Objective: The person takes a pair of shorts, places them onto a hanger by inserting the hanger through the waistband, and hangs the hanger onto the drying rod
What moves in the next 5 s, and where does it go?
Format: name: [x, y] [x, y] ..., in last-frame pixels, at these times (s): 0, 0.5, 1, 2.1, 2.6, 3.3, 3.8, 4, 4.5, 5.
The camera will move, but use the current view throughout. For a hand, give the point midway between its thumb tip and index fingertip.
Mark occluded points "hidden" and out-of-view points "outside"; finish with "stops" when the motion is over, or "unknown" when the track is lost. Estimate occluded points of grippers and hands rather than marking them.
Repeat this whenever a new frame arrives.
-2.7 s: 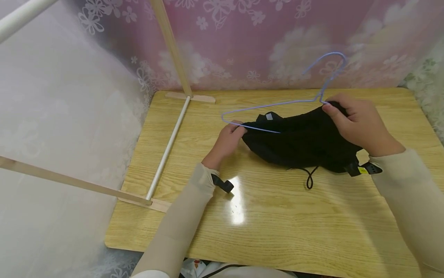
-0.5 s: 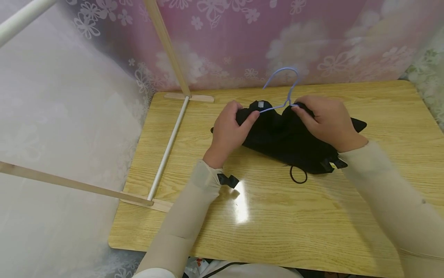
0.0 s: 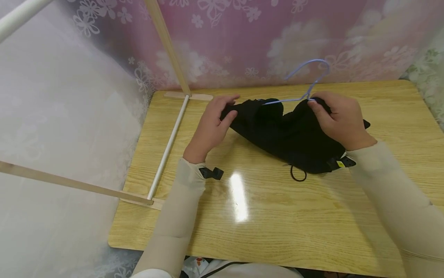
black shorts: [291, 137] [287, 132] [271, 121] [269, 126] [269, 128] [268, 134] [267, 129] [271, 127] [270, 131] [263, 116]
blue wire hanger: [305, 97] [303, 90] [295, 73] [297, 76] [289, 86] [273, 87] [261, 86] [265, 91] [267, 85] [244, 69]
left hand: [243, 105] [240, 108] [226, 92] [228, 93] [238, 97] [255, 104] [244, 101] [247, 105] [248, 100] [229, 96]
right hand: [314, 101] [312, 92] [307, 84] [300, 79] [294, 86] [300, 83] [332, 84] [342, 73] [307, 79] [323, 91]

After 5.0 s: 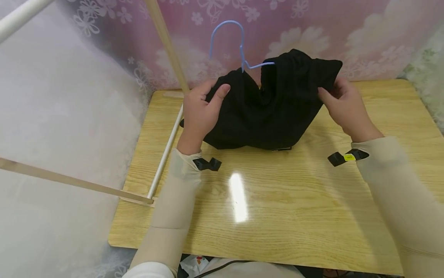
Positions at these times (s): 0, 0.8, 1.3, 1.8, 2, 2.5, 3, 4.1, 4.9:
black shorts: [264, 112] [257, 109] [267, 114] [273, 125] [278, 124] [289, 122] [290, 120] [265, 130] [261, 132]
blue wire hanger: [244, 66] [228, 53] [261, 67] [280, 77] [297, 79] [333, 61] [335, 52] [269, 72] [260, 78]
left hand: [230, 93] [221, 82] [244, 91] [259, 102] [254, 108] [235, 129] [241, 111] [239, 95] [232, 99]
right hand: [322, 86] [334, 87] [303, 72] [289, 90] [304, 84] [344, 63] [349, 53] [307, 72] [295, 89]

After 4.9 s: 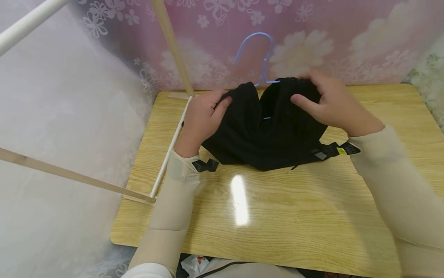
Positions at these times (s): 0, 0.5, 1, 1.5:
black shorts: [264, 133] [264, 134] [257, 123] [245, 113]
blue wire hanger: [264, 80] [256, 79] [254, 61] [239, 49]
left hand: [236, 100] [230, 98] [212, 78] [184, 77]
right hand: [298, 91] [319, 97] [316, 87] [302, 81]

